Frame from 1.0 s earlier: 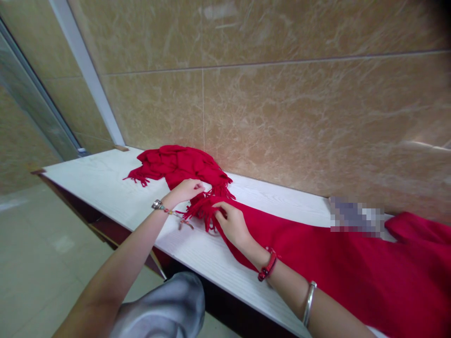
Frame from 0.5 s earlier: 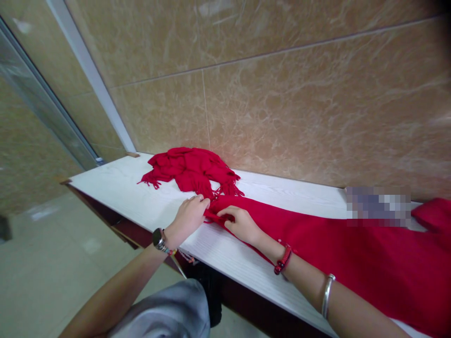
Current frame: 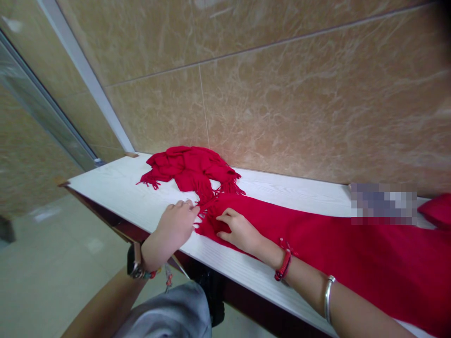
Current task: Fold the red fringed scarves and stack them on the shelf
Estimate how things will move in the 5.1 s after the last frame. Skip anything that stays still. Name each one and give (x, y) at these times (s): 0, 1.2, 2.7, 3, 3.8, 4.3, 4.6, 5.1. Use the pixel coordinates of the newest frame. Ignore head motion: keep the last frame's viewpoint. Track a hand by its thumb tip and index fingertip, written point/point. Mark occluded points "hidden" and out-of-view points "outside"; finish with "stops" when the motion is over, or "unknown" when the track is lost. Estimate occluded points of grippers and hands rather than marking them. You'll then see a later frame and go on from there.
red fringed scarf: (342, 255) (346, 257) (336, 252) (341, 251) (335, 247) (338, 247) (339, 250) (344, 252)
left hand: (189, 222)/(195, 215) (213, 207)/(214, 200) (187, 210)/(192, 210) (204, 229)/(206, 227) (196, 220)/(199, 226) (193, 226)/(194, 233) (191, 222)/(194, 229) (188, 219)/(193, 224)
right hand: (218, 233)/(214, 222) (222, 214)/(216, 216) (230, 218)/(226, 212) (229, 194)/(224, 188) (229, 189)/(226, 188) (223, 194)/(222, 193) (227, 195)/(225, 194) (227, 196)/(226, 188)

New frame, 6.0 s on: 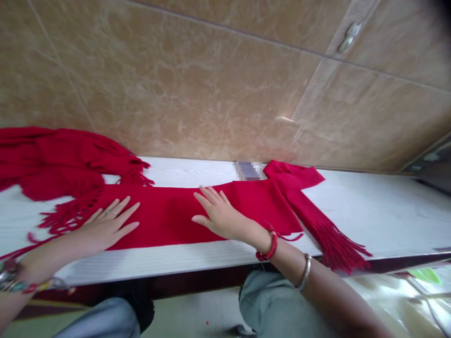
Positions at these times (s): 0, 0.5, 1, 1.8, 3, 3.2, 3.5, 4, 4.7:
red fringed scarf: (185, 216) (200, 214) (198, 214) (224, 210) (215, 212) (218, 213) (218, 212) (222, 215) (219, 212)
left hand: (132, 220)/(139, 204) (170, 204)/(174, 190) (186, 219)/(190, 200) (94, 198)/(99, 193) (52, 190)/(65, 185) (71, 218)/(85, 215) (22, 204)/(38, 206) (3, 216)/(27, 214) (40, 229)/(58, 224)
right hand: (192, 218)/(194, 195) (240, 201)/(240, 187) (207, 221)/(208, 200) (137, 236)/(143, 207) (138, 240)/(138, 222) stops

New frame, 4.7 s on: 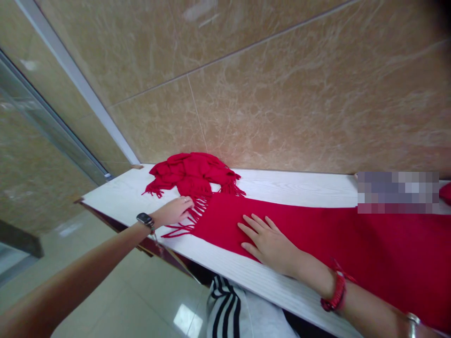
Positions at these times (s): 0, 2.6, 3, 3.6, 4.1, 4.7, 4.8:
red fringed scarf: (331, 242) (315, 252) (304, 232) (311, 236) (308, 234) (316, 219) (316, 216)
left hand: (185, 212)/(191, 211) (222, 215)/(226, 214) (262, 204)/(263, 199) (265, 202)/(262, 202) (263, 203)/(258, 203) (275, 185)/(268, 186) (285, 177)/(278, 179)
right hand: (241, 244)/(238, 226) (266, 221)/(265, 219) (274, 265)/(270, 263) (268, 254)/(267, 260) (262, 250)/(263, 258) (286, 241)/(284, 251) (317, 241)/(306, 244)

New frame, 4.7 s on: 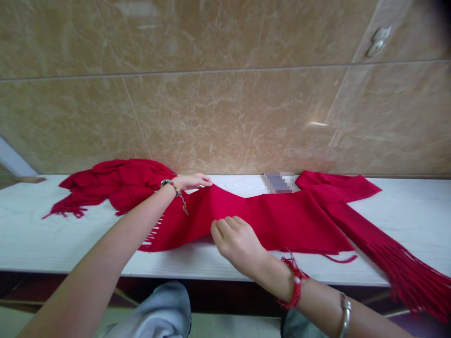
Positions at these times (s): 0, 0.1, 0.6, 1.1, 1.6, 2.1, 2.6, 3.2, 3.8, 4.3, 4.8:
red fringed scarf: (240, 208) (238, 205) (291, 216) (292, 217) (291, 219) (296, 215) (293, 214) (297, 215) (301, 218) (288, 227) (244, 224)
left hand: (215, 188)/(210, 190) (220, 181)/(217, 183) (304, 175)/(297, 175) (305, 190)/(298, 191) (303, 193)/(296, 194) (274, 242)/(276, 229) (269, 227)/(286, 224) (273, 238)/(286, 241) (297, 226)/(293, 211) (296, 216)/(290, 201) (248, 214)/(249, 200)
right hand: (219, 228)/(218, 236) (233, 221)/(229, 225) (350, 222)/(327, 211) (349, 236)/(335, 237) (351, 237)/(331, 228) (319, 235)/(311, 232) (322, 230)/(312, 227) (332, 237)/(325, 237) (312, 214)/(307, 202) (299, 212)/(293, 209) (254, 206)/(257, 196)

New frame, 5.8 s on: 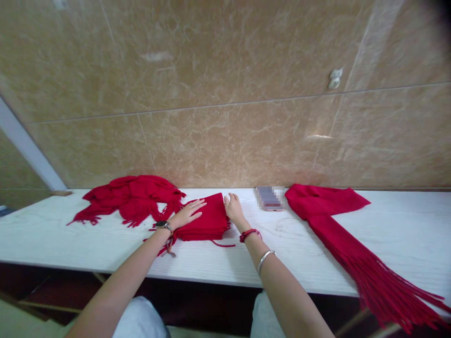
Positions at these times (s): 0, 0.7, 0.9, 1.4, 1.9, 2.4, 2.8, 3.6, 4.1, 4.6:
red fringed scarf: (203, 221) (206, 225) (205, 225) (205, 225) (203, 223) (200, 232) (196, 231) (194, 226) (194, 226) (183, 229)
left hand: (201, 213)/(206, 204) (207, 207)/(212, 200) (205, 209)/(209, 200) (203, 209)/(204, 198) (196, 207)/(199, 195) (215, 217)/(221, 222) (210, 220)/(216, 225) (182, 218)/(189, 224) (175, 223)/(186, 228) (198, 215)/(206, 219)
right hand: (226, 197)/(227, 194) (230, 208)/(227, 210) (231, 215)/(225, 215) (232, 216)/(227, 217) (232, 217)/(229, 218) (230, 218)/(228, 219) (230, 219)/(228, 220) (250, 214)/(247, 216) (222, 232)/(215, 223) (250, 221)/(243, 225)

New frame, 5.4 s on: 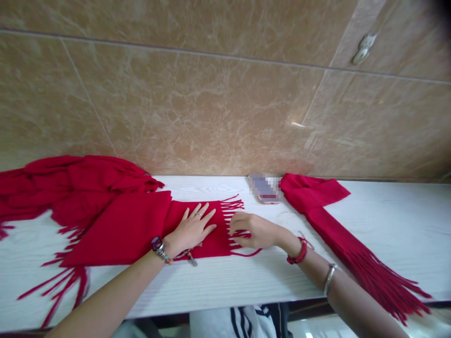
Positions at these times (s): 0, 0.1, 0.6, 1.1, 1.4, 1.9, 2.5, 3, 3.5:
red fringed scarf: (151, 225) (153, 226) (154, 226) (154, 228) (156, 228) (142, 227) (158, 236) (172, 239) (172, 248)
left hand: (214, 226)/(215, 211) (214, 226)/(215, 211) (213, 226)/(215, 212) (213, 226)/(218, 215) (212, 221)/(209, 207) (185, 212)/(183, 197) (133, 215)/(153, 196) (133, 221)/(158, 195) (118, 223)/(137, 194)
right hand: (236, 239)/(233, 241) (232, 245)/(235, 249) (238, 234)/(238, 238) (254, 239)/(254, 244) (229, 245)/(220, 231) (208, 237)/(207, 209) (205, 244)/(205, 218) (227, 252)/(223, 226) (250, 254)/(240, 228)

